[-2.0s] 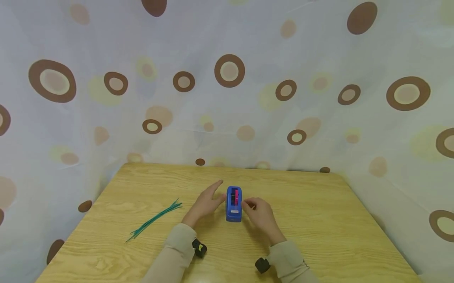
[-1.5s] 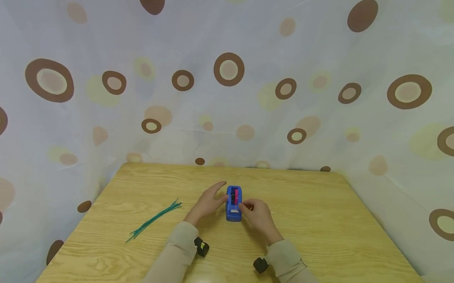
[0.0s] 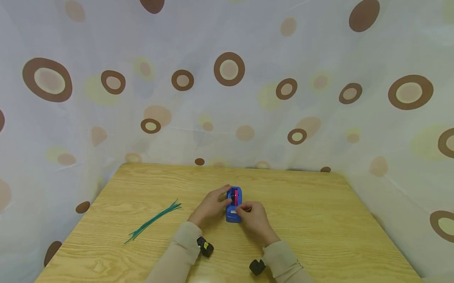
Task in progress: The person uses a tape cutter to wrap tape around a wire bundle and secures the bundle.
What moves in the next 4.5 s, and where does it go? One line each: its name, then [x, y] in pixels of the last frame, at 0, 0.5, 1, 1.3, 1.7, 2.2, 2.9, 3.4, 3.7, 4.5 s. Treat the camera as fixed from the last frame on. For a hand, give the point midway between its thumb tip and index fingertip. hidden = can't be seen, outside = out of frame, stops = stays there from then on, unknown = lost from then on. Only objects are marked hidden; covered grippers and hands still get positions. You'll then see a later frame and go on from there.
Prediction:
right hand: [242, 207] [242, 207] [241, 206] [241, 206] [241, 206] [241, 205] [243, 209] [241, 211] [241, 213] [242, 216]

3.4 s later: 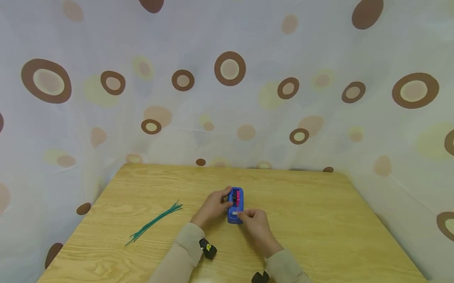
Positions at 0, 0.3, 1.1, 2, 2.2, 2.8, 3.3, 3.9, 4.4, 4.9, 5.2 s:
strip of clear tape: [238, 211] [237, 212] [238, 215] [239, 218] [239, 220] stops
right hand: [243, 212] [243, 214] [243, 217] [244, 223] [243, 225] [244, 231] stops

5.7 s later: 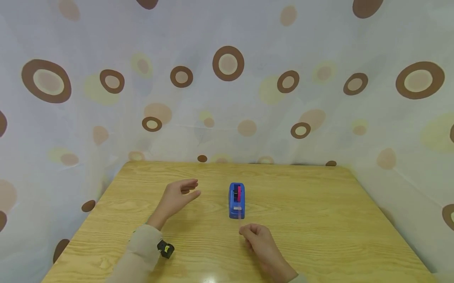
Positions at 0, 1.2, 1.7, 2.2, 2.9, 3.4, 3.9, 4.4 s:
left hand: [206, 185] [177, 192] [169, 198] [166, 205] [165, 213] [162, 213] stops

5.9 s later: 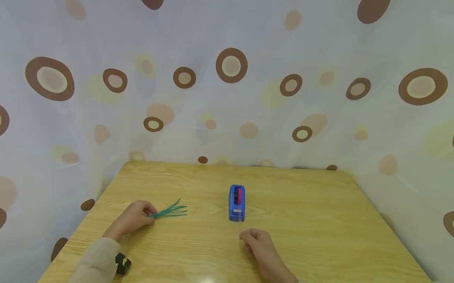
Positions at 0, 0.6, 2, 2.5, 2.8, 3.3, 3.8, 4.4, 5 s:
green wire bundle: [155, 215] [156, 214] [163, 212] [171, 215] [177, 216] [187, 219] [196, 222] [205, 223] [214, 223]
left hand: [163, 215] [164, 213] [171, 210] [178, 212] [184, 213] [195, 216] [203, 219] [211, 221] [220, 221]

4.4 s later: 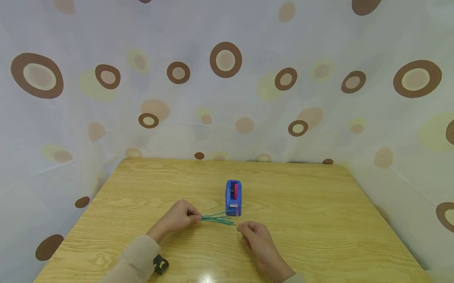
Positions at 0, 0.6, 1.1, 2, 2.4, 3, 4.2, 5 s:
green wire bundle: [201, 218] [210, 217] [218, 218] [229, 221] [230, 224] [231, 226] [235, 221] [236, 221]
left hand: [208, 216] [216, 216] [223, 216] [233, 220] [234, 223] [234, 225] [237, 222] [239, 221]

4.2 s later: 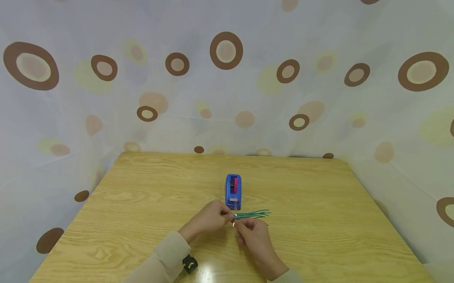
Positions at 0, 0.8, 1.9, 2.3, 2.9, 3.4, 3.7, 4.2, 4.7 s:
right hand: [240, 219] [240, 219] [241, 223] [242, 218] [242, 200] [245, 190] [246, 188] [242, 198] [240, 209]

